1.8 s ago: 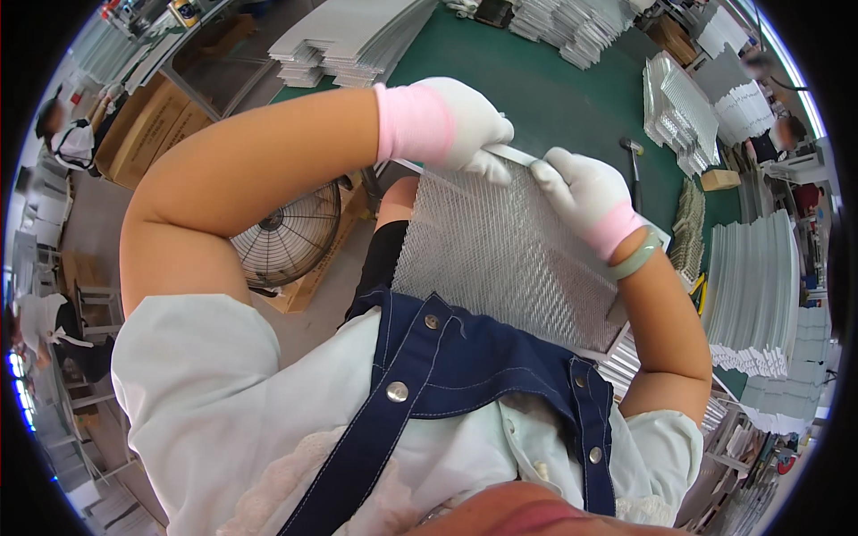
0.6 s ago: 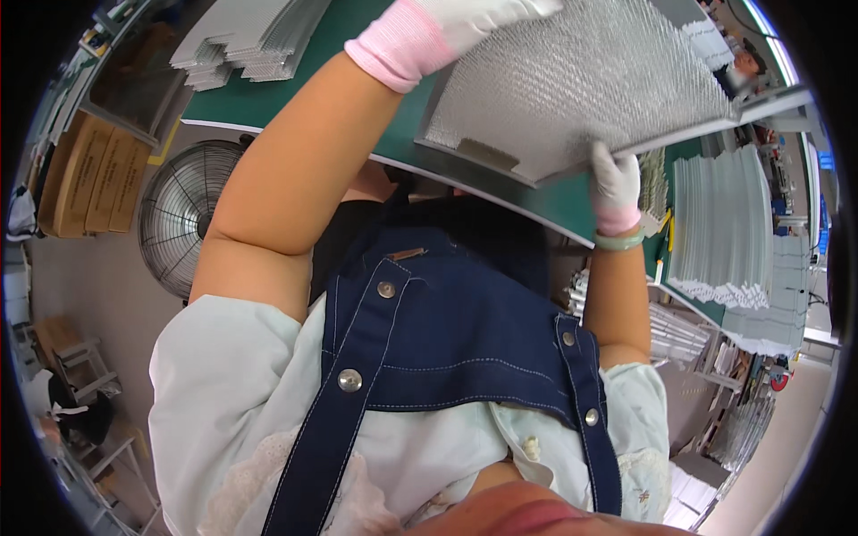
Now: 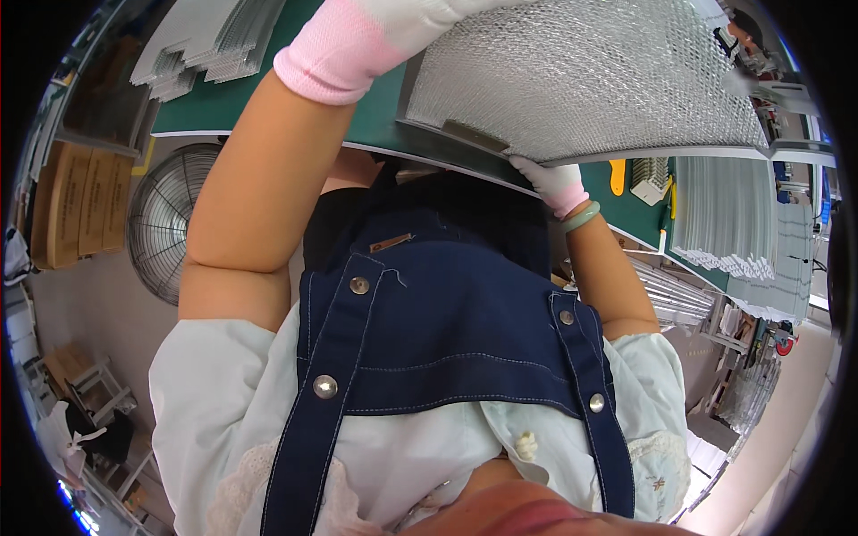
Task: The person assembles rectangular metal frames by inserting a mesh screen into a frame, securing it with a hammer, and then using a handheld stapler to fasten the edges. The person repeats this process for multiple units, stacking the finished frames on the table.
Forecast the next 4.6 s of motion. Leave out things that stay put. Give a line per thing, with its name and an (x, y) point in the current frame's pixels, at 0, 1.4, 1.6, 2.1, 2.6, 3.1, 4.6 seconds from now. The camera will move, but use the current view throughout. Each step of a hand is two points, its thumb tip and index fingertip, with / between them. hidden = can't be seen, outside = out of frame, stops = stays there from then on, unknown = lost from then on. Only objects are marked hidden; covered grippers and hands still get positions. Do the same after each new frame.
metal-framed mesh filter: (583, 74) (505, 285) (515, 265) (565, 30) (561, 34) (564, 32) (550, 124)
left hand: outside (422, 325)/(457, 314) (439, 275)/(480, 256) outside outside outside (531, 2)/outside
right hand: (513, 161)/(516, 141) (523, 172)/(511, 164) (537, 185)/(522, 167) (687, 57)/(682, 26) (685, 41)/(730, 28) (688, 36)/(694, 16) (649, 87)/(643, 59)

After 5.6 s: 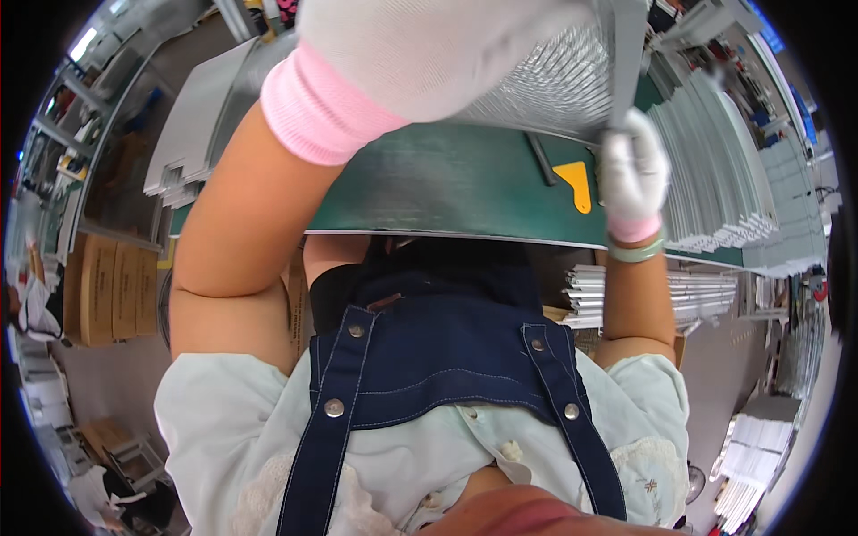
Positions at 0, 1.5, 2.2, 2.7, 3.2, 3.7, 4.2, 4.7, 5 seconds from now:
metal-framed mesh filter: (550, 74) (467, 95) (462, 97) (461, 103) (461, 99) (463, 93) (477, 81) (476, 94) (483, 92)
black-handled hammer: (538, 153) (644, 130) (704, 109) (622, 124) (666, 101) (569, 139) (571, 181) stops
orange and gray power fastening tool: outside outside outside outside outside outside (713, 5) (688, 66) (720, 88)
left hand: (552, 30)/outside (543, 172)/(530, 124) (547, 172)/(527, 129) (544, 174)/(533, 131) (540, 187)/(524, 137) (543, 186)/(525, 145) (538, 172)/(533, 146) (549, 167)/(539, 140) (566, 165)/(568, 131)
right hand: (602, 136)/(597, 109) (654, 172)/(650, 150) (671, 161)/(666, 135) (640, 178)/(638, 154) (678, 154)/(669, 127) (565, 171)/(563, 163) unknown

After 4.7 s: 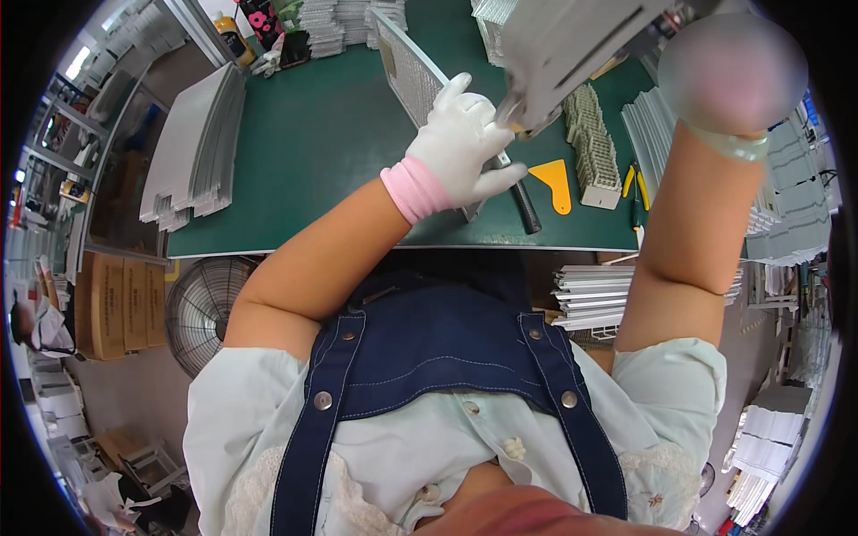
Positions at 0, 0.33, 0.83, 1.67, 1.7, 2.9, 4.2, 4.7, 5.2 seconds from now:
metal-framed mesh filter: (429, 105) (433, 103) (431, 100) (434, 100) (434, 100) (399, 190) (525, 263) (518, 243) (521, 243)
orange and gray power fastening tool: (590, 47) (595, 66) (544, 58) (562, 63) (564, 62) (667, 89) (583, 148) (603, 101) (596, 111)
left hand: (511, 174)/(500, 145) (526, 172)/(529, 134) (524, 163)/(525, 120) (530, 168)/(510, 137) (529, 168)/(509, 138) (349, 107)/(333, 100) (471, 257)/(478, 239) (487, 216)/(502, 187) (503, 213)/(499, 189)

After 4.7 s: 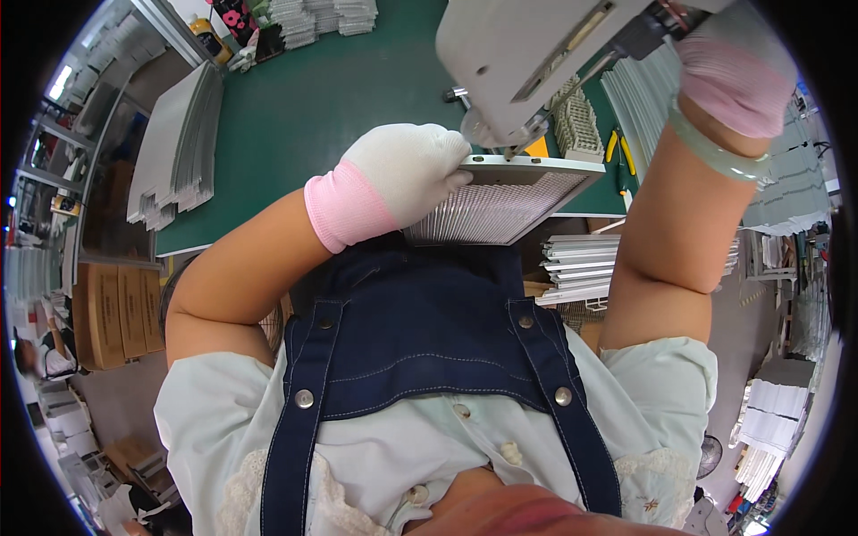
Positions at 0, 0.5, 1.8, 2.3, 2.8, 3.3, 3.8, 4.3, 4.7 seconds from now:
metal-framed mesh filter: (489, 204) (493, 204) (490, 187) (490, 190) (492, 195) (498, 198) (454, 190) (294, 98) (324, 121)
black-handled hammer: (463, 100) (463, 100) (463, 100) (463, 100) (463, 100) (463, 100) (463, 100) (463, 100) (461, 4)
orange and gray power fastening tool: (556, 47) (539, 43) hidden (549, 30) (543, 40) (539, 37) outside outside outside
left hand: (454, 179)/(468, 148) (471, 174)/(465, 152) (468, 156)/(449, 141) (472, 159)/(452, 138) (467, 166)/(474, 141) (486, 165)/(475, 145) (424, 166)/(403, 144) (181, 188)/(180, 196) (268, 200)/(262, 195)

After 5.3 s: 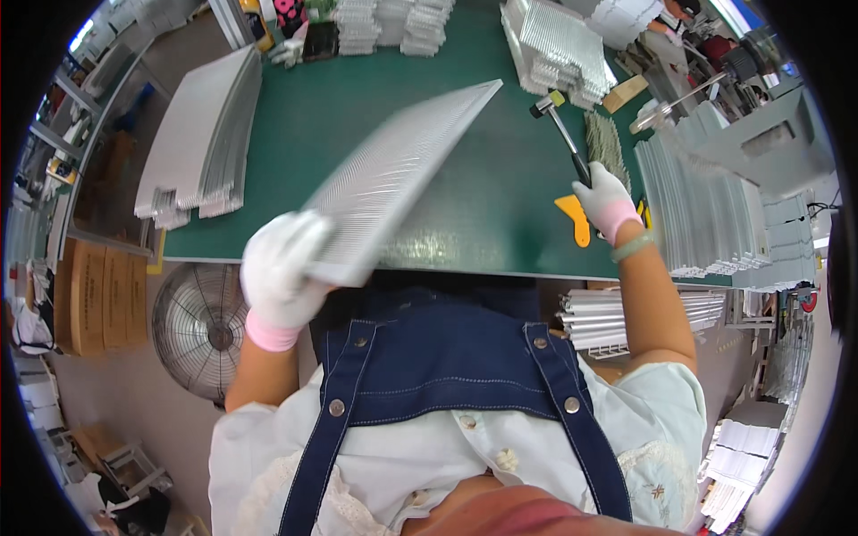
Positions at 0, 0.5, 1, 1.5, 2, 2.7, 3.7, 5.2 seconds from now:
metal-framed mesh filter: (395, 181) (414, 197) (463, 159) (750, 222) (738, 179) hidden hidden hidden
black-handled hammer: (571, 147) (522, 146) (515, 151) stops
fine notched mesh sheet: hidden hidden hidden hidden hidden (187, 129) (140, 78) (423, 177)
left hand: (337, 251)/(329, 219) (377, 277)/(363, 253) (401, 247)/(418, 254) (464, 273)/(464, 284) (462, 258)/(456, 268) (149, 204)/(131, 202) (119, 133)/(112, 125) outside
right hand: (576, 183)/(587, 181) (522, 170)/(528, 165) (528, 251)/(507, 225) (779, 318)/(781, 300) (775, 242)/(773, 256) (506, 245)/(515, 224) (514, 249)/(523, 225) (473, 210)/(479, 182)

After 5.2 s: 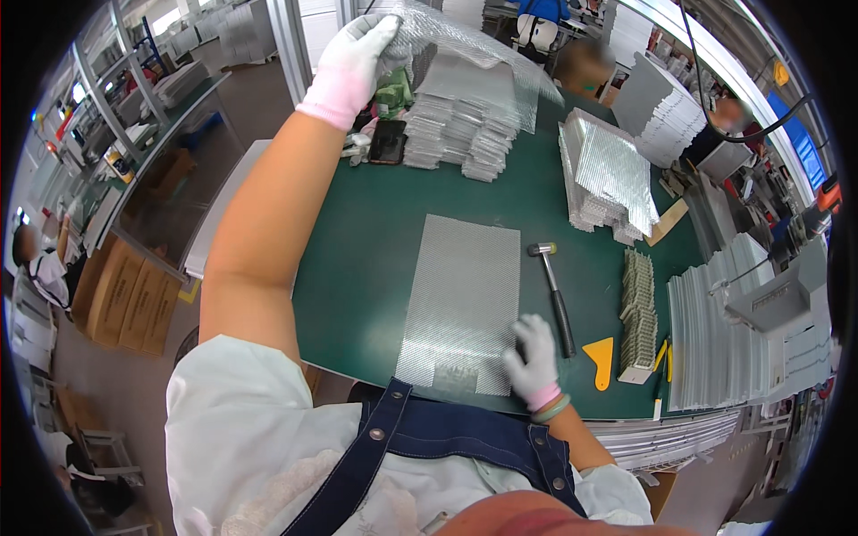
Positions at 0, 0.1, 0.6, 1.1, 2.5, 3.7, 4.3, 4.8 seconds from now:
coarse see-through mesh sheet: (463, 47) (479, 83) (482, 185) (466, 224) (464, 305) stops
shiny notched mesh sheet: (614, 167) (614, 167) hidden hidden hidden (612, 168) (571, 215) (634, 148)
left hand: (390, 23)/(398, 20) (374, 49)/(385, 46) (321, 255)/(363, 256) (382, 303)/(345, 256) (427, 333)/(396, 327) (433, 337)/(424, 311) (496, 259)/(484, 225) (591, 177)/(579, 145)
right hand: (506, 353)/(515, 327) (551, 299)/(546, 283) (548, 252)/(545, 247) (533, 279)/(533, 264) (491, 337)/(524, 320) (653, 200)/(649, 202) (627, 290)/(626, 278) (660, 221)/(658, 216)

